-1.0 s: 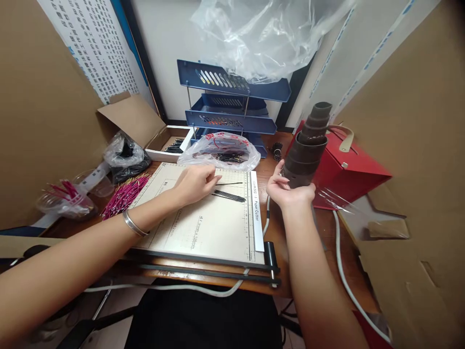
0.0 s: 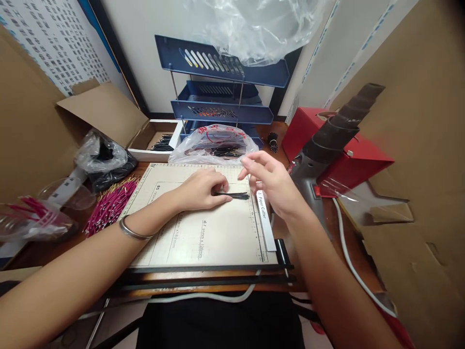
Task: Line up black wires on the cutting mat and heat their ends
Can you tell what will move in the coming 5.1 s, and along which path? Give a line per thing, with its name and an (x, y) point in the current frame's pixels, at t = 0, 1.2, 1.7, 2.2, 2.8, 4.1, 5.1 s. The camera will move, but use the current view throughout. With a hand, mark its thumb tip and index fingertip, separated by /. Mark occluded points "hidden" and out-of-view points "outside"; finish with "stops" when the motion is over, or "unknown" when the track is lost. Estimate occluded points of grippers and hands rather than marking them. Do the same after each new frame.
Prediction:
left hand: (231, 199)/(223, 194) (232, 204)/(234, 206) (232, 198)/(232, 201) (240, 200)/(228, 200) (236, 199)/(227, 200) (231, 195)/(218, 197) (235, 195)/(219, 195)
right hand: (241, 156)/(242, 164) (240, 198)/(245, 202) (240, 196)/(249, 201) (241, 196)/(241, 200) (242, 192)/(241, 195) (237, 194)/(242, 194) (241, 187)/(238, 182)

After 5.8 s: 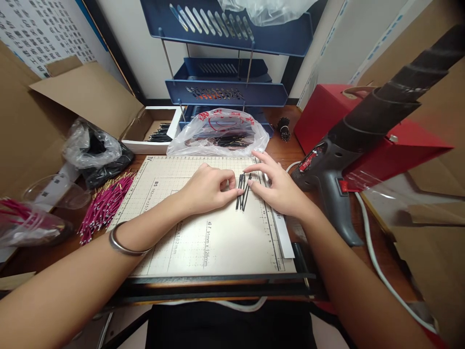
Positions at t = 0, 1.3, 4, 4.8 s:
left hand: (243, 192)/(227, 194) (238, 182)/(232, 191) (185, 116)/(168, 121) (226, 144)/(232, 141)
right hand: (249, 184)/(242, 177) (257, 171)/(252, 166) (256, 173)/(252, 180) (253, 176)/(250, 183)

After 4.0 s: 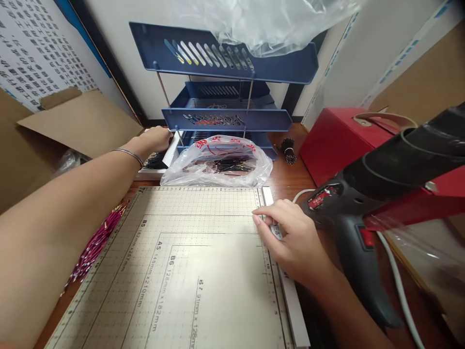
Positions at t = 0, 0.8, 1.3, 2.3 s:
left hand: (184, 140)/(167, 145) (226, 169)/(233, 165) (221, 165)/(225, 166) (229, 169)/(228, 170)

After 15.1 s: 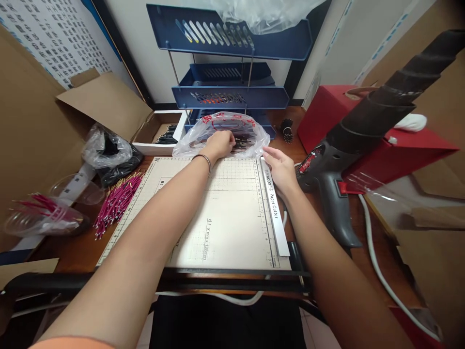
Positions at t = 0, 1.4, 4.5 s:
left hand: (231, 145)/(234, 146) (229, 142)/(231, 143) outside
right hand: (262, 150)/(262, 149) (255, 154)/(259, 156) outside

